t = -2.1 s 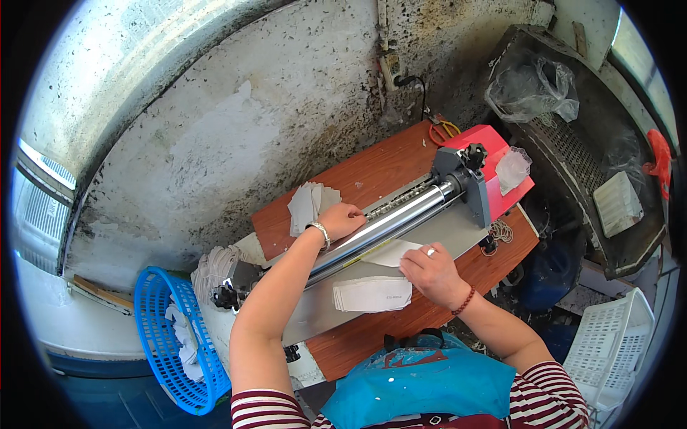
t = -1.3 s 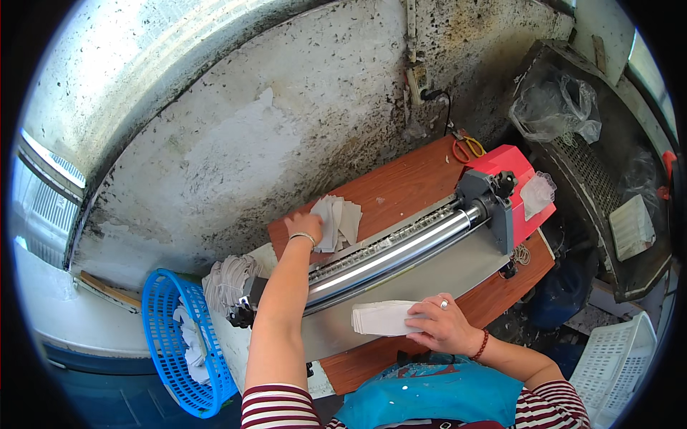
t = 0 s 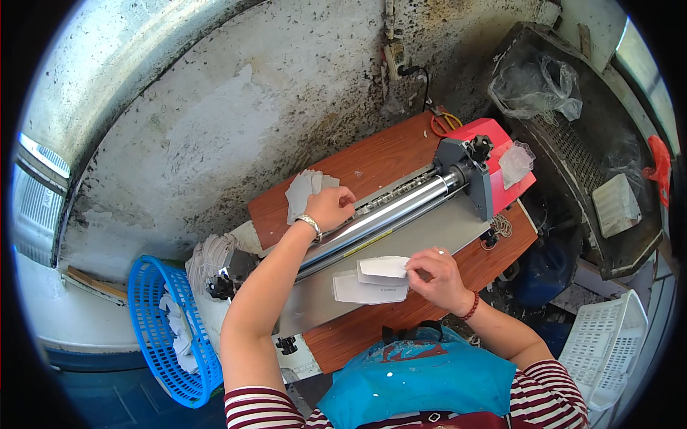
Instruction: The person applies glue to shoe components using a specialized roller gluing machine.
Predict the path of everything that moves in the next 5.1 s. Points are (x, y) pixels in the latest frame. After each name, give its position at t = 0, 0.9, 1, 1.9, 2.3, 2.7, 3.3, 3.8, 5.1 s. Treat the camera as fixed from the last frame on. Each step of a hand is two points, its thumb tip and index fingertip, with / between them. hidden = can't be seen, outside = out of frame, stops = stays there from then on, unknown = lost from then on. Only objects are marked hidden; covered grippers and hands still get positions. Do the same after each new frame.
pale fabric shoe piece: (383, 269) (369, 198) (368, 192) (301, 193) (305, 193) hidden hidden hidden hidden
pale fabric shoe piece: (367, 291) (385, 271) (385, 271) (385, 271) (386, 262) (400, 232) (297, 164) (301, 189) hidden
pale fabric shoe piece: hidden (366, 290) (366, 290) (366, 290) (366, 290) (366, 290) (368, 287) (367, 284) (364, 199)
left hand: (351, 208)/(350, 203) (361, 196)/(360, 192) (353, 190)/(351, 185) (297, 209)/(302, 206) (299, 205)/(299, 203) (357, 214)/(353, 214) (288, 181)/(289, 177) (299, 211)/(299, 205) (343, 201)/(341, 197)
right hand: (413, 272)/(413, 269) (414, 265)/(416, 263) (418, 269)/(419, 267) (406, 291)/(400, 281) (406, 277)/(401, 270) (398, 260)/(395, 255) (393, 306)/(390, 298) stops

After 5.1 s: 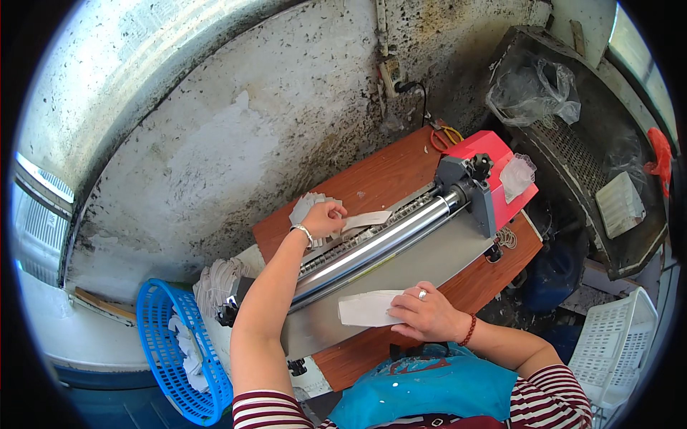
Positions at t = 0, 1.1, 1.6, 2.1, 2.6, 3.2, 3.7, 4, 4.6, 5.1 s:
pale fabric shoe piece: (366, 220) (380, 201) (366, 181) (303, 187) (305, 208) (310, 213) (310, 217) (310, 217) hidden hidden
left hand: (345, 224)/(343, 219) (379, 214)/(369, 205) (360, 178)/(372, 178) (304, 196)/(301, 189) (314, 218)/(302, 216) (311, 206)/(302, 213) (304, 212)/(303, 222) (304, 221)/(307, 220) (310, 209)/(308, 201) (345, 233)/(347, 226)

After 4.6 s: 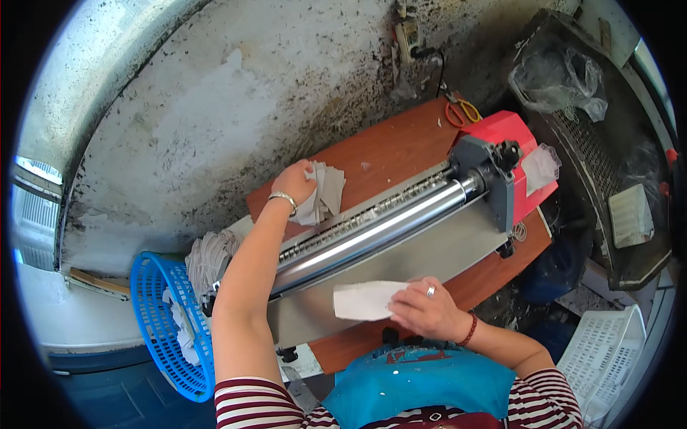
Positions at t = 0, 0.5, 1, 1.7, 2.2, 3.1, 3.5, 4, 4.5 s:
pale fabric shoe piece: (369, 299) (371, 300) (394, 255) (300, 187) (307, 183) hidden hidden hidden hidden
pale fabric shoe piece: hidden hidden (376, 301) (368, 302) (394, 286) (303, 163) (305, 186) hidden hidden
pale fabric shoe piece: hidden hidden hidden hidden (366, 306) (368, 301) (371, 300) (396, 276) (395, 272)
left hand: (310, 183)/(308, 174) (347, 214)/(349, 206) (363, 215)/(362, 213) (294, 198)/(293, 190) (313, 200)/(312, 195) (295, 177)/(293, 172) (307, 207)/(306, 201) (355, 214)/(357, 210) (357, 215)/(360, 210)
right hand: (399, 316)/(394, 306) (403, 309)/(401, 306) (411, 274)/(411, 273) (399, 319)/(395, 310) (426, 292)/(420, 285) (396, 321)/(395, 309) (399, 315)/(393, 307) (425, 284)/(424, 279) (417, 289)/(418, 283)

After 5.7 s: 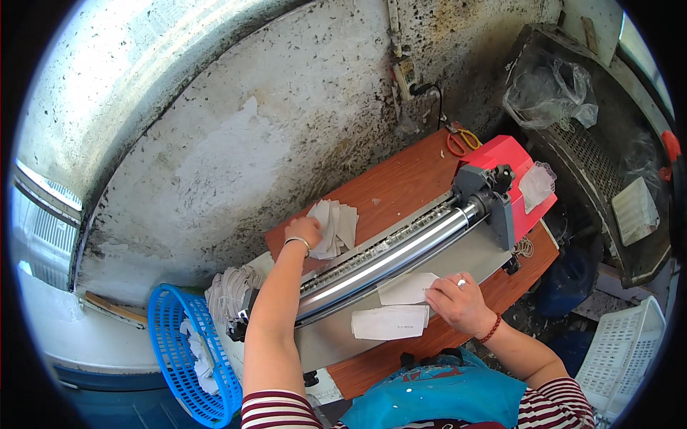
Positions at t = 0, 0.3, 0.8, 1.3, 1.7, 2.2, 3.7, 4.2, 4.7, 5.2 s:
pale fabric shoe piece: (408, 289) (407, 285) (367, 221) (320, 220) hidden hidden hidden hidden hidden hidden
pale fabric shoe piece: (390, 323) (390, 323) (390, 323) (384, 321) (384, 321) (423, 294) (324, 221) hidden hidden hidden
pale fabric shoe piece: hidden hidden hidden hidden hidden (389, 323) (415, 282) (334, 203) (323, 221) hidden
pale fabric shoe piece: hidden hidden hidden hidden hidden hidden (388, 320) (388, 320) (416, 294) (385, 240)
left hand: (312, 229)/(310, 220) (324, 230)/(321, 227) (350, 222)/(350, 218) (323, 241)/(322, 231) (348, 237)/(348, 228) (379, 246)/(379, 238) (374, 240)/(373, 238) (324, 212)/(323, 209) (321, 231)/(319, 226) (371, 238)/(369, 235)
right hand: (434, 300)/(433, 295) (434, 297)/(431, 293) (411, 324)/(411, 313) (410, 333)/(408, 328) (412, 329)/(414, 329) (447, 302)/(442, 296) (435, 296)/(433, 291) (410, 336)/(409, 327) (445, 301)/(441, 294) (414, 326)/(414, 319)

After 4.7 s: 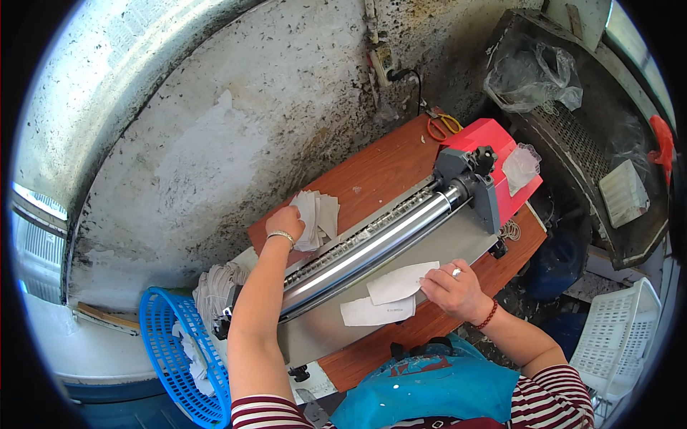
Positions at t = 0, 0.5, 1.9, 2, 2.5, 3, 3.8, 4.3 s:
pale fabric shoe piece: (401, 282) (368, 228) (304, 214) (304, 214) (304, 214) hidden hidden hidden
pale fabric shoe piece: (377, 311) (377, 311) (411, 292) (413, 288) (429, 248) (379, 199) (304, 214) hidden
pale fabric shoe piece: hidden hidden (395, 313) (395, 313) (395, 313) (395, 313) (395, 303) (395, 294)
left hand: (303, 223)/(301, 218) (353, 227)/(352, 224) (357, 233)/(359, 227) (357, 233)/(360, 227) (371, 226)/(373, 221) (354, 191)/(356, 191) (305, 226)/(301, 225) (341, 225)/(342, 222)
right hand: (432, 289)/(427, 281) (402, 315)/(401, 308) (434, 287)/(428, 280) (437, 281)/(431, 275) (435, 274)/(432, 268) (434, 279)/(431, 273) (419, 307)/(415, 298) (416, 298)/(414, 292)

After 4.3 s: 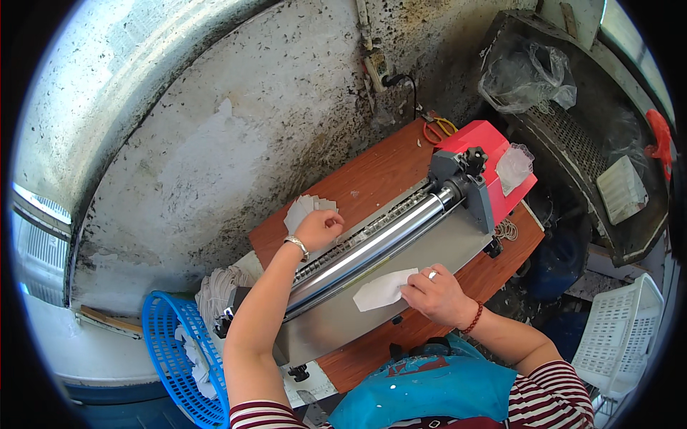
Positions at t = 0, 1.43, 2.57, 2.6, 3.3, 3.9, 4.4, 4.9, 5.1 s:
pale fabric shoe piece: (385, 290) (400, 343) (392, 324) (392, 324) (353, 230) (295, 215) (298, 216) hidden hidden
left hand: (338, 227)/(339, 225) (396, 314)/(395, 302) (354, 288)/(355, 276) (354, 284)/(354, 271) (346, 225)/(343, 220) (299, 231)/(299, 226) (297, 234)/(292, 232) (312, 234)/(296, 238) (317, 231)/(305, 234)
right hand: (412, 297)/(410, 291) (408, 314)/(402, 305) (417, 291)/(407, 287) (416, 293)/(407, 288) (402, 286)/(397, 282) (413, 294)/(402, 289) (415, 295)/(403, 291) (412, 300)/(403, 294) (412, 302)/(404, 295)

